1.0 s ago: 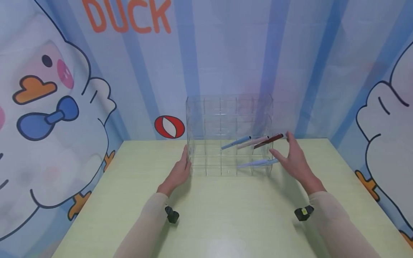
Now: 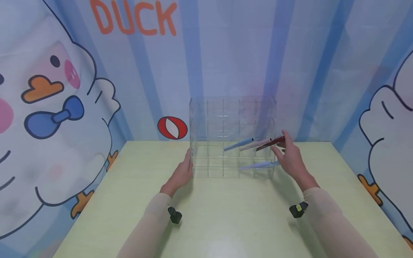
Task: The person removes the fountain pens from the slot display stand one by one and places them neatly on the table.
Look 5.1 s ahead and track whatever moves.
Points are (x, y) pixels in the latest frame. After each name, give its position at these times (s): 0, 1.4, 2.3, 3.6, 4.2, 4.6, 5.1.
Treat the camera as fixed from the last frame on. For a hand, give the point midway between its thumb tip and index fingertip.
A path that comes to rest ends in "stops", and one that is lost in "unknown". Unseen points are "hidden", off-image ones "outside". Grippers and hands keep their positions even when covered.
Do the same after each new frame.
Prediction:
dark red fountain pen: (271, 143) (277, 141) (285, 140) (294, 141) (282, 149) (271, 158) (259, 168)
right hand: (271, 137) (278, 133) (288, 133) (300, 134) (289, 141) (278, 148) (265, 156)

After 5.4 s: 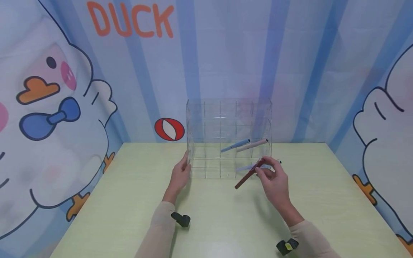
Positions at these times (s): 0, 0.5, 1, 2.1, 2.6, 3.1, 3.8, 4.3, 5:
dark red fountain pen: (250, 174) (242, 181) (235, 190) (229, 198) (228, 203) (226, 206) (225, 207) stops
right hand: (255, 161) (246, 166) (239, 172) (230, 177) (228, 180) (225, 184) (224, 184) (223, 185) (221, 186)

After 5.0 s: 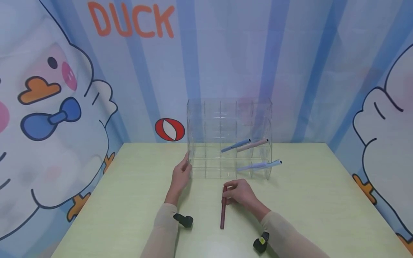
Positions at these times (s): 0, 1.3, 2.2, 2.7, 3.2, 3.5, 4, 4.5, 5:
right hand: (222, 186) (221, 188) (221, 188) (222, 188) (222, 186) (227, 183) (236, 172) (246, 159) (258, 148)

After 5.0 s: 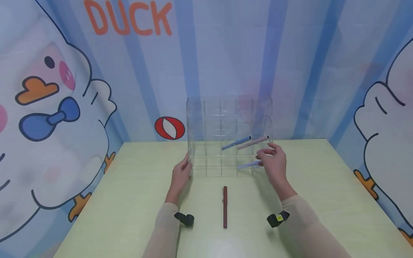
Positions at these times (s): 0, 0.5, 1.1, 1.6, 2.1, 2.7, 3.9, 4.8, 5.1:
pale pink fountain pen: (253, 143) (253, 143) (253, 143) (253, 142) (253, 142) (256, 140) (269, 137) (274, 140) (270, 144)
right hand: (259, 145) (260, 140) (257, 137) (256, 138) (255, 138) (257, 137) (270, 132) (281, 133) (277, 136)

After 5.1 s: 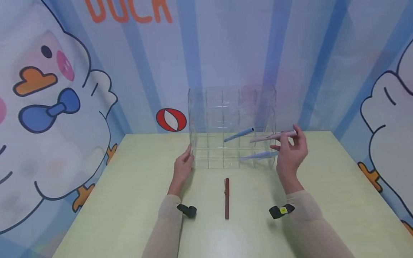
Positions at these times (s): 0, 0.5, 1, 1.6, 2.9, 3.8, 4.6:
pale pink fountain pen: (274, 137) (262, 147) (256, 159) (253, 166) (240, 190) (237, 198) (236, 200)
right hand: (280, 129) (269, 138) (260, 144) (257, 150) (238, 167) (233, 175) (230, 177)

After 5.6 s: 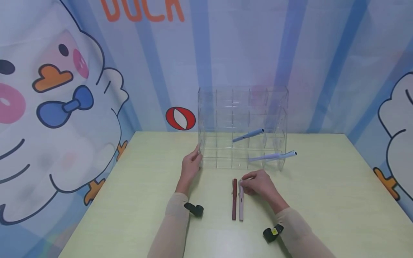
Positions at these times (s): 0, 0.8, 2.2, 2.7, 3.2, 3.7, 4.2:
right hand: (238, 178) (238, 177) (240, 175) (247, 164) (254, 149) (256, 139) (254, 133)

